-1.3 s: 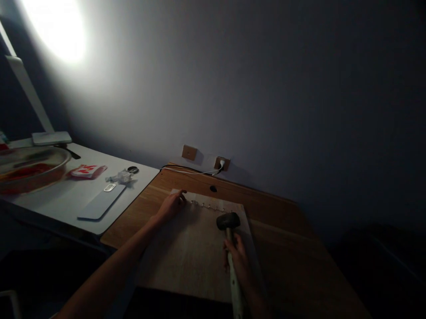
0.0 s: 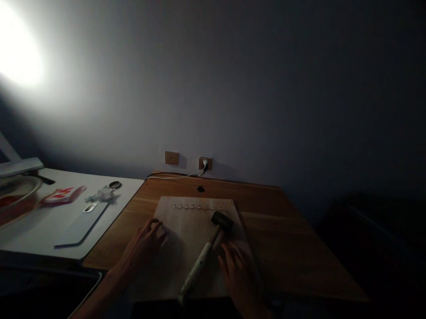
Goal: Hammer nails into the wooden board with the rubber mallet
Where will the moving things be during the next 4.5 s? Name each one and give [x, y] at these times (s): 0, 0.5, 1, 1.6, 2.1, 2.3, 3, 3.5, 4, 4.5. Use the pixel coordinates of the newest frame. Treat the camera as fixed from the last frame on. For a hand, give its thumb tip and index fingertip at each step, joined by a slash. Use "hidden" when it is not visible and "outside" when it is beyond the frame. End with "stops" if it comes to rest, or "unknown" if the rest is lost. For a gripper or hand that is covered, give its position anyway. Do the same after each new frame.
light wooden board: [194, 247] [261, 247] [288, 247] [288, 248] [288, 248] [288, 248] [288, 248] [288, 248] [288, 248] [283, 246]
left hand: [162, 233]/[163, 225] [219, 246]/[224, 244] [245, 247]/[249, 238] [198, 257]/[204, 245] [196, 259]/[204, 247] [196, 257]/[203, 247] [196, 257]/[202, 247] [196, 256]/[202, 247] [238, 286]/[244, 266] [278, 307]/[273, 279]
right hand: [221, 256]/[220, 244] [292, 261]/[285, 250] [329, 261]/[322, 255] [204, 248]/[197, 235] [205, 254]/[196, 239] [206, 253]/[196, 240] [206, 252]/[197, 241] [206, 252]/[197, 241] [277, 238]/[275, 227] [329, 266]/[323, 259]

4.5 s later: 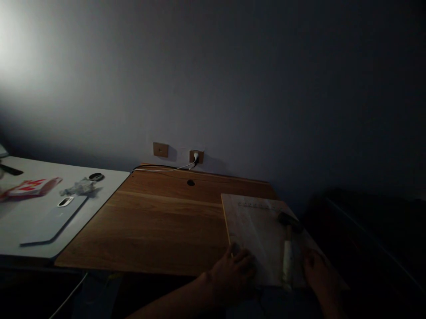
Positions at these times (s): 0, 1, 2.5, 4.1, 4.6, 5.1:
light wooden board: [268, 239] [223, 240] [188, 243] stops
left hand: [259, 298]/[256, 270] [195, 257]/[196, 256] [167, 208]/[172, 200] [173, 205]/[175, 206] [176, 192]/[177, 196] [180, 205]/[182, 204]
right hand: [307, 256]/[302, 250] [275, 257]/[277, 247] [231, 235]/[232, 220] [227, 192]/[226, 198] [208, 203]/[210, 205] unknown

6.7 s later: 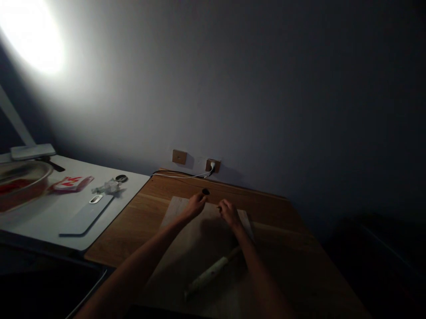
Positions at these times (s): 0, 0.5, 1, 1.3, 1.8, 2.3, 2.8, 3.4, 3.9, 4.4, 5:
light wooden board: [202, 252] [202, 252] [202, 252] [202, 252] [202, 252] [202, 252] [204, 255] [173, 240] [155, 233] [174, 239] [200, 262]
bunch of small metal nails: [210, 204] [207, 223] [205, 226] [212, 230] [212, 231] [210, 237] [208, 245] stops
right hand: [220, 202]/[216, 208] [205, 218]/[204, 220] [206, 219]/[199, 215] [226, 218]/[220, 214] [239, 232]/[235, 226] [250, 250]/[247, 244] [262, 272]/[263, 264] [220, 259]/[218, 252] [199, 270]/[193, 257] [218, 262]/[215, 256] [259, 285]/[256, 277]

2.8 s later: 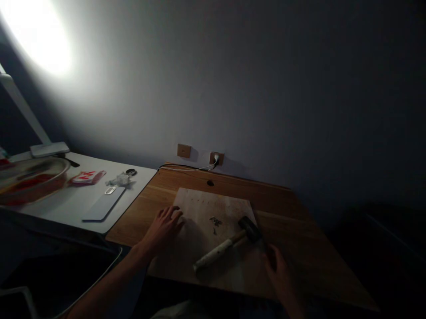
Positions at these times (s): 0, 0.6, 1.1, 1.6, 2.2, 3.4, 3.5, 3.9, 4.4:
rubber mallet with pale handle: [229, 243] [229, 243] [229, 243] [229, 243] [229, 243] [259, 264] [261, 264] [264, 260] [263, 258]
light wooden board: [210, 238] [182, 225] [165, 219] [183, 224] [206, 244] stops
left hand: [181, 223]/[184, 216] [145, 220]/[146, 214] [132, 215]/[130, 213] [147, 223]/[149, 215] [167, 239]/[171, 232] [207, 245]/[208, 247] [210, 241]/[213, 242] [219, 234]/[227, 224] [226, 231]/[233, 224]
right hand: [264, 253]/[265, 247] [224, 241]/[223, 236] [206, 250]/[200, 240] [223, 244]/[220, 239] [260, 263]/[258, 258] [249, 258]/[243, 258] [251, 253]/[247, 250] [250, 247]/[253, 241] [249, 247]/[252, 238]

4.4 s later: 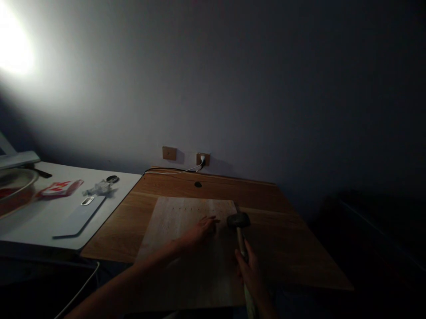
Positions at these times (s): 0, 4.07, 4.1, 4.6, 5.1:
rubber mallet with pale handle: [244, 255] [242, 235] [245, 234] [246, 249] [246, 251]
small metal nail: [217, 221] [222, 205] [223, 205] [221, 210] [221, 210]
left hand: [213, 232]/[219, 224] [218, 210]/[223, 202] [218, 210]/[223, 202] [216, 250]/[221, 240] [218, 228]/[223, 227]
right hand: [236, 245]/[240, 236] [231, 216]/[230, 219] [234, 215]/[232, 218] [237, 232]/[237, 231] [239, 232]/[236, 233]

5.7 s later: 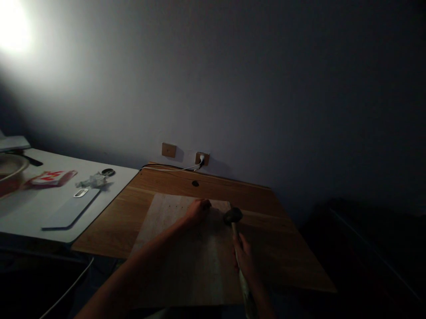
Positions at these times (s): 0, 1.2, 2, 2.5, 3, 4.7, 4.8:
rubber mallet with pale handle: [240, 253] [223, 234] [233, 232] [230, 250] [231, 250] [230, 250] hidden
small metal nail: hidden hidden hidden hidden [209, 222] [205, 208] [205, 207]
left hand: [206, 209]/[211, 208] [207, 210]/[212, 204] [206, 211]/[212, 201] [202, 238]/[202, 233] [200, 233]/[202, 232] [201, 209]/[205, 211] [200, 209]/[205, 209]
right hand: [234, 233]/[231, 236] [214, 216]/[213, 221] [225, 216]/[222, 218] [224, 236]/[224, 233] stops

